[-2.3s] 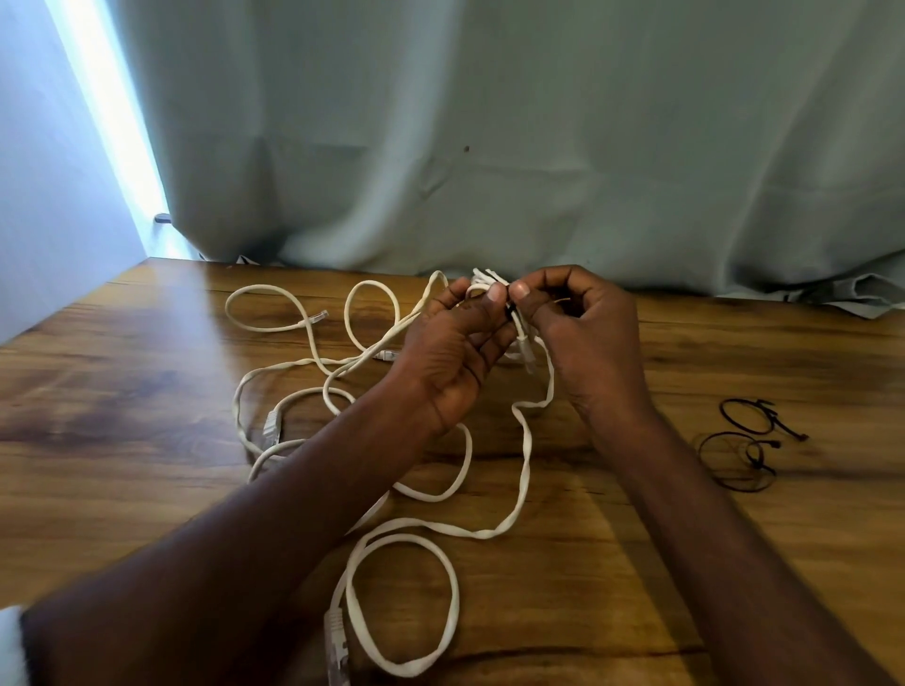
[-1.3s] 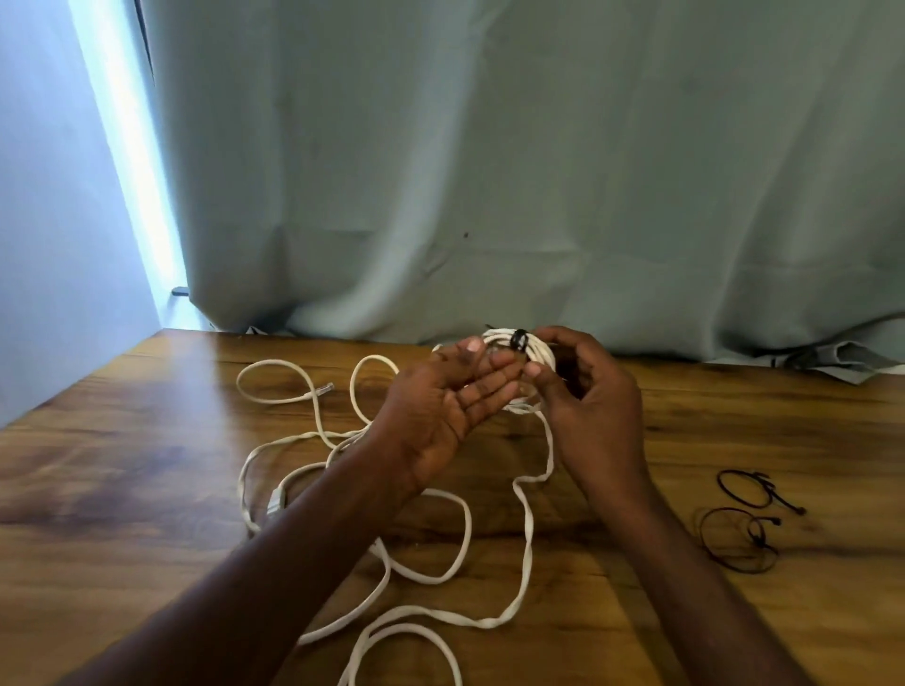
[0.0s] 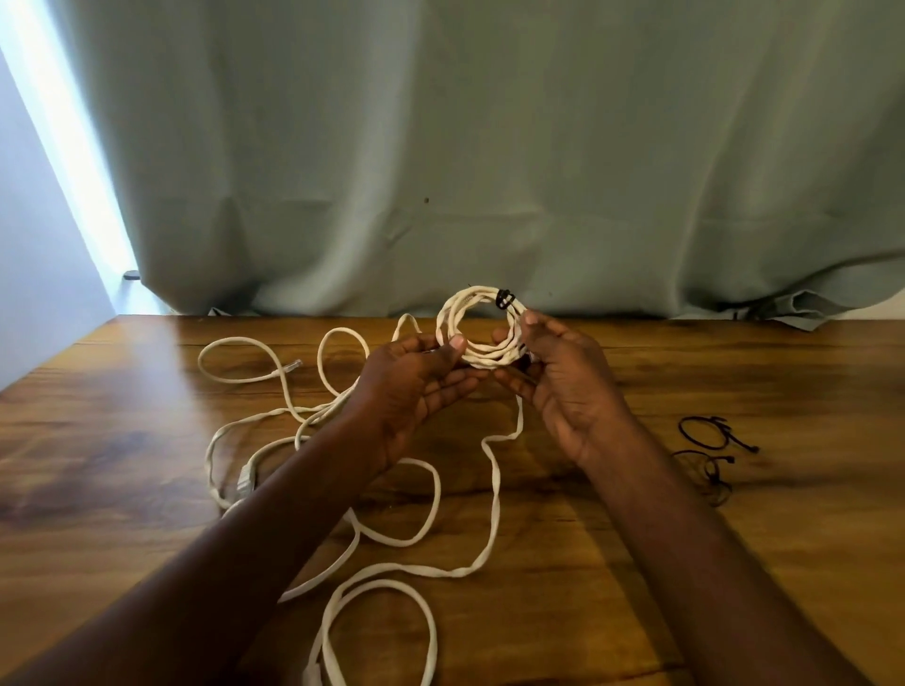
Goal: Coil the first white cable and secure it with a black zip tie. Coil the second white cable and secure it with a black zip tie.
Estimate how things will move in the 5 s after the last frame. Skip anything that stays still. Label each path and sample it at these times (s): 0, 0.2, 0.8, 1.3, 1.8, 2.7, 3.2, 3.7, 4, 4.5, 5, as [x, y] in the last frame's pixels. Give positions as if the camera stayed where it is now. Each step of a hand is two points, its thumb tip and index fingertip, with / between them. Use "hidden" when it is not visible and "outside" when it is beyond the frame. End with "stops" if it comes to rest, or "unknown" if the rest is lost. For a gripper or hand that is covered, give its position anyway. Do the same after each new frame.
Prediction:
coiled white cable with black tie: [482, 327] [487, 327] [508, 349] [739, 534] [741, 569] stops
twisted white network cable: [491, 444] [491, 444] [491, 444] [491, 444] [491, 444] [410, 310] [385, 275] [422, 278] [345, 316] [351, 352] [370, 362]
left hand: [459, 342]/[464, 347] [455, 323]/[461, 335] [490, 339]/[475, 370] [760, 571]/[679, 571] [734, 633]/[719, 602] [375, 244]/[343, 226] [349, 307]/[334, 297] [354, 314]/[368, 333] [228, 222]/[283, 226] [332, 291]/[356, 338] [351, 307]/[370, 357]
right hand: [522, 319]/[506, 316] [513, 333]/[508, 317] [539, 344]/[531, 340] [787, 514]/[776, 506] [808, 479]/[807, 477] [407, 265]/[405, 303] [419, 280]/[405, 295] [509, 266]/[484, 270] [385, 349]/[395, 361] [334, 378]/[342, 375] [345, 346]/[351, 341]

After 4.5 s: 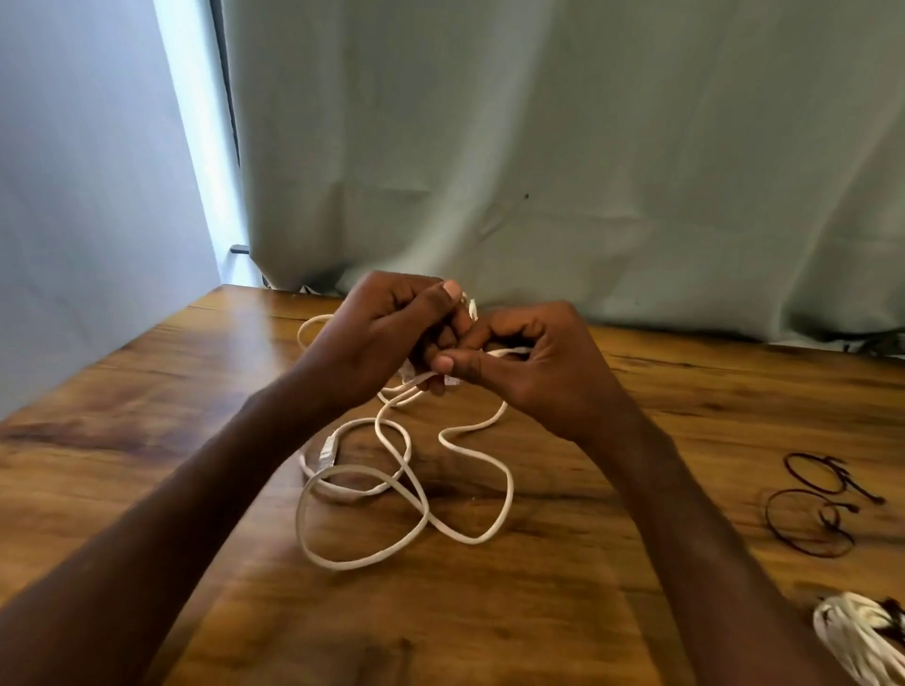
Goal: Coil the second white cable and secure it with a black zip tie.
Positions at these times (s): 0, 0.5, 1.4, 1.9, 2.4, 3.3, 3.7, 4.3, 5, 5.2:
twisted white network cable: [445, 339] [463, 352] [399, 311] [443, 361] [467, 324] [438, 362] [464, 327] [377, 309] [350, 258] [349, 259]
smooth white network cable: [417, 460] [417, 460] [417, 460] [417, 460] [417, 460] [417, 460] [417, 460] [448, 544] [523, 420] [516, 415]
left hand: [446, 277]/[462, 326] [463, 295]/[476, 347] [333, 228]/[351, 227] [452, 303]/[461, 337] [439, 293]/[455, 316] [454, 298]/[444, 329] [452, 273]/[472, 329] [342, 246]/[362, 266] [296, 208]/[314, 225] [299, 214]/[316, 228]
right hand: [441, 363]/[447, 361] [456, 333]/[460, 328] [412, 405]/[422, 403] [407, 388]/[429, 393] [493, 285]/[496, 296] [413, 401]/[437, 416] [503, 284]/[510, 286] [397, 359]/[407, 356] [522, 352]/[534, 354] [517, 334]/[514, 297]

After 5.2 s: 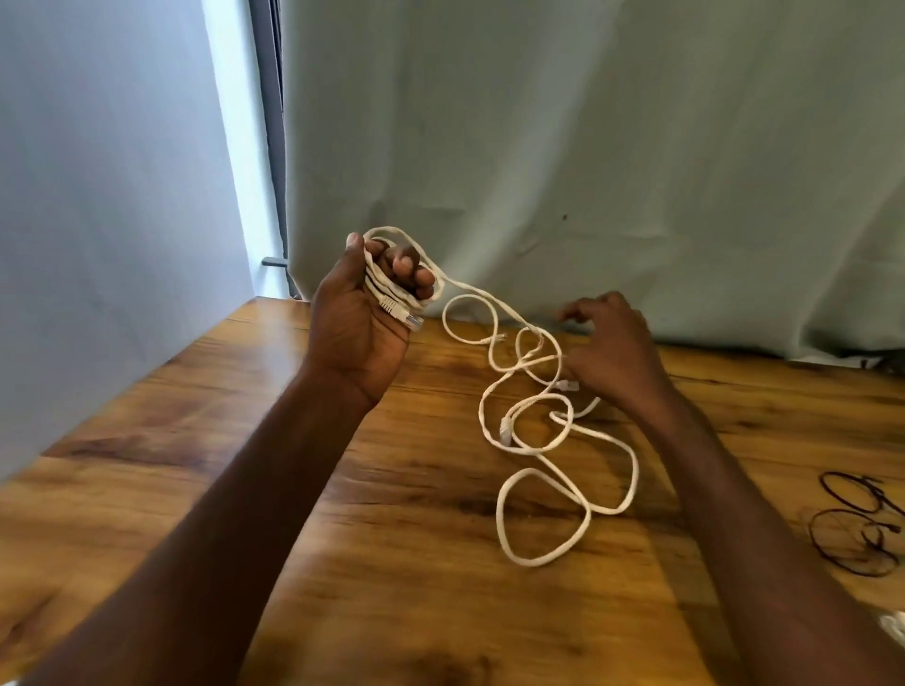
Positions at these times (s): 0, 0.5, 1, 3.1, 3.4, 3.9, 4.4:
twisted white network cable: [403, 280] [440, 297] [425, 304] [449, 343] [484, 366] [533, 381] [499, 370]
smooth white network cable: [559, 431] [570, 453] [570, 453] [564, 469] [569, 458] stops
left hand: [363, 239]/[385, 254] [398, 250]/[434, 277] [408, 256]/[437, 259] [454, 286]/[456, 323] [471, 321]/[469, 348] [494, 358]/[481, 388] [454, 316]/[450, 338]
right hand: [559, 353]/[555, 315] [563, 293]/[563, 274] [516, 329]/[510, 294] [502, 367]/[500, 366] [527, 336]/[530, 348] [664, 293]/[661, 289] [658, 300]/[649, 296]

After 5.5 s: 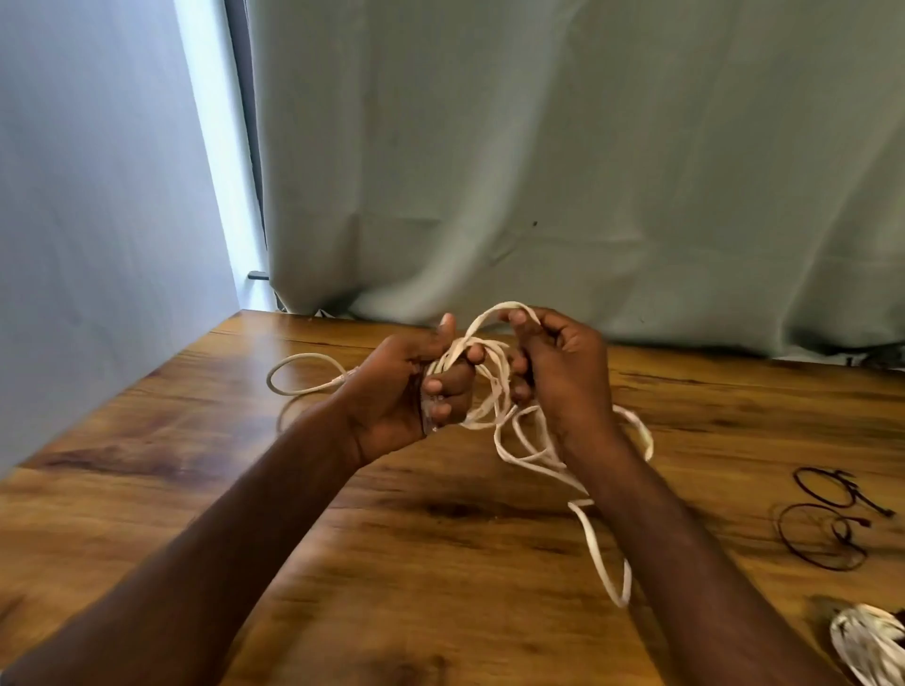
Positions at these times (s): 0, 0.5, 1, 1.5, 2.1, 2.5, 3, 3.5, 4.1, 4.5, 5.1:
twisted white network cable: [470, 371] [392, 309] [440, 357] [470, 369] [464, 344] [383, 317] [433, 324] [479, 380] [382, 299] [458, 380] [444, 345]
left hand: [458, 321]/[477, 358] [362, 280]/[376, 275] [449, 317]/[448, 355] [453, 318]/[461, 350] [436, 295]/[445, 319] [344, 274]/[376, 281] [423, 307]/[423, 340] [491, 330]/[470, 385] [335, 256]/[379, 277] [466, 346]/[474, 377] [424, 289]/[425, 338]
right hand: [517, 316]/[499, 327] [461, 370]/[484, 390] [399, 418]/[427, 423] [478, 326]/[490, 297] [482, 337]/[486, 333] [443, 397]/[441, 359] [446, 385]/[427, 372] [552, 301]/[539, 279] [434, 395]/[458, 440] [491, 301]/[469, 331] [489, 315]/[440, 337]

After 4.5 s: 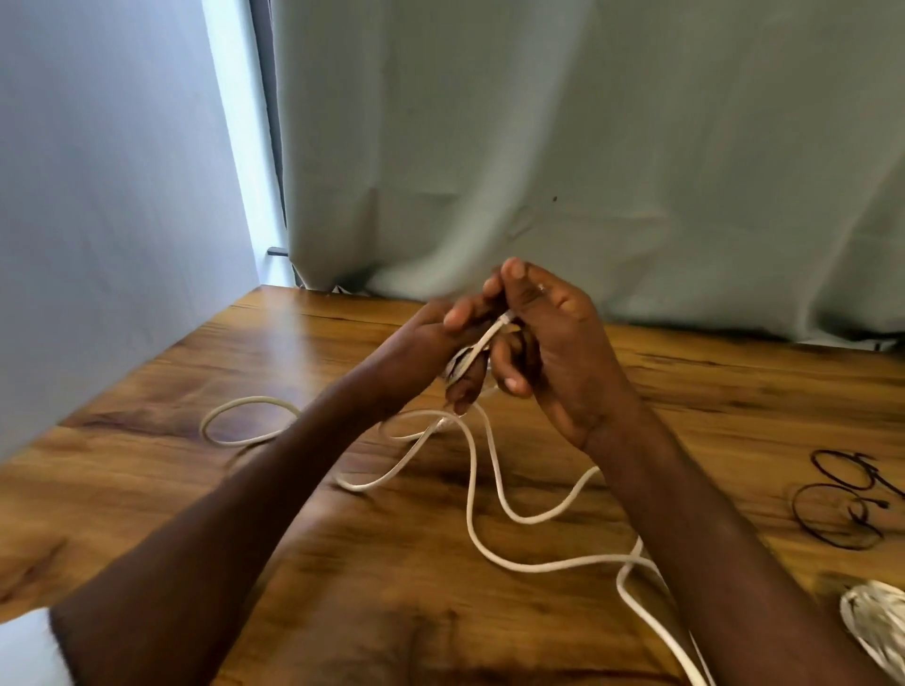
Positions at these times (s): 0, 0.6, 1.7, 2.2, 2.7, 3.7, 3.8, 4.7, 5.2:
twisted white network cable: [474, 351] [461, 318] [445, 314] [473, 325] [486, 337] [634, 309] [660, 320] [643, 387] [615, 353]
smooth white network cable: [481, 506] [481, 506] [481, 506] [490, 447] [514, 471] stops
black zip tie: [848, 471] [848, 471] [848, 471] [848, 471] [848, 471] [848, 471] [848, 471] [848, 471] [704, 405]
left hand: [482, 319]/[490, 350] [441, 261]/[442, 310] [416, 260]/[424, 279] [448, 261]/[445, 285] [473, 275]/[469, 301] [625, 256]/[628, 270] [646, 275]/[636, 286] [640, 349]/[635, 351] [602, 313]/[594, 318]
right hand: [509, 271]/[487, 301] [506, 287]/[456, 310] [459, 338]/[471, 334] [485, 379]/[492, 382] [555, 305]/[546, 281] [662, 245]/[638, 254] [677, 260]/[666, 263] [750, 404]/[761, 401] [711, 367]/[714, 369]

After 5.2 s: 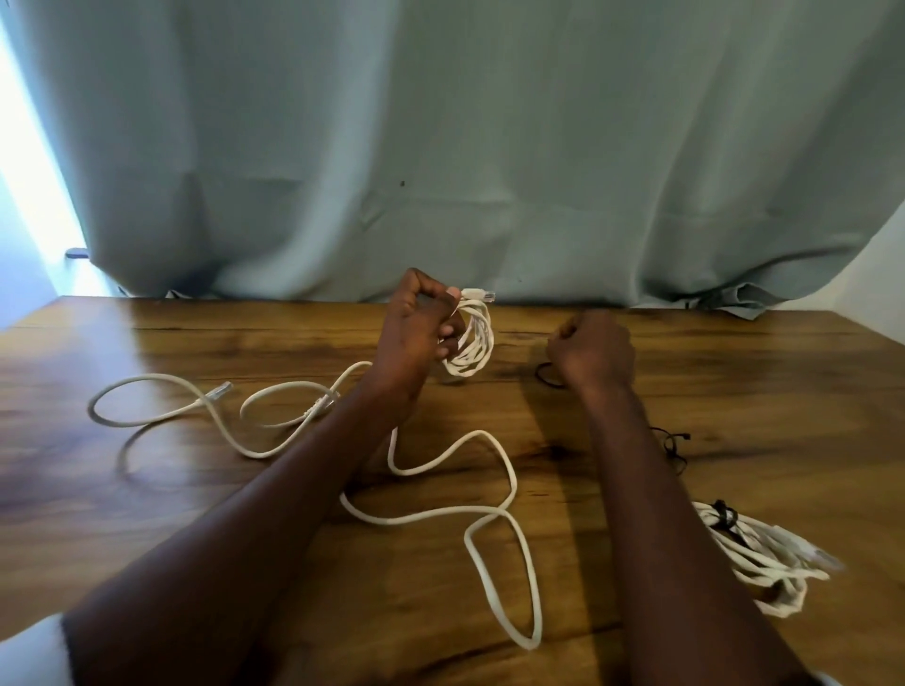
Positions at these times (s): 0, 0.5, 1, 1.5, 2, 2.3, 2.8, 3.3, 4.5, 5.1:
twisted white network cable: [470, 335] [394, 345] [381, 328] [383, 333] [367, 313] [391, 349] [391, 345] [385, 339] [411, 308] [317, 292]
black zip tie: [552, 373] [473, 318] [405, 267] [427, 246] [401, 293] [403, 332] [402, 309] [424, 270] [387, 330] [309, 284]
left hand: [454, 297]/[446, 303] [368, 296]/[366, 295] [353, 282]/[365, 276] [363, 286]/[379, 269] [331, 270]/[348, 258] [377, 299]/[409, 303] [374, 291]/[394, 314] [380, 302]/[388, 289] [392, 308]/[397, 303] [288, 256]/[316, 248]
right hand: [557, 338]/[560, 339] [480, 314]/[474, 327] [427, 286]/[417, 280] [457, 259]/[448, 260] [431, 285]/[426, 280] [424, 291]/[410, 289] [415, 275]/[427, 258] [431, 259]/[421, 263] [389, 337]/[385, 306] [376, 308]/[367, 299]

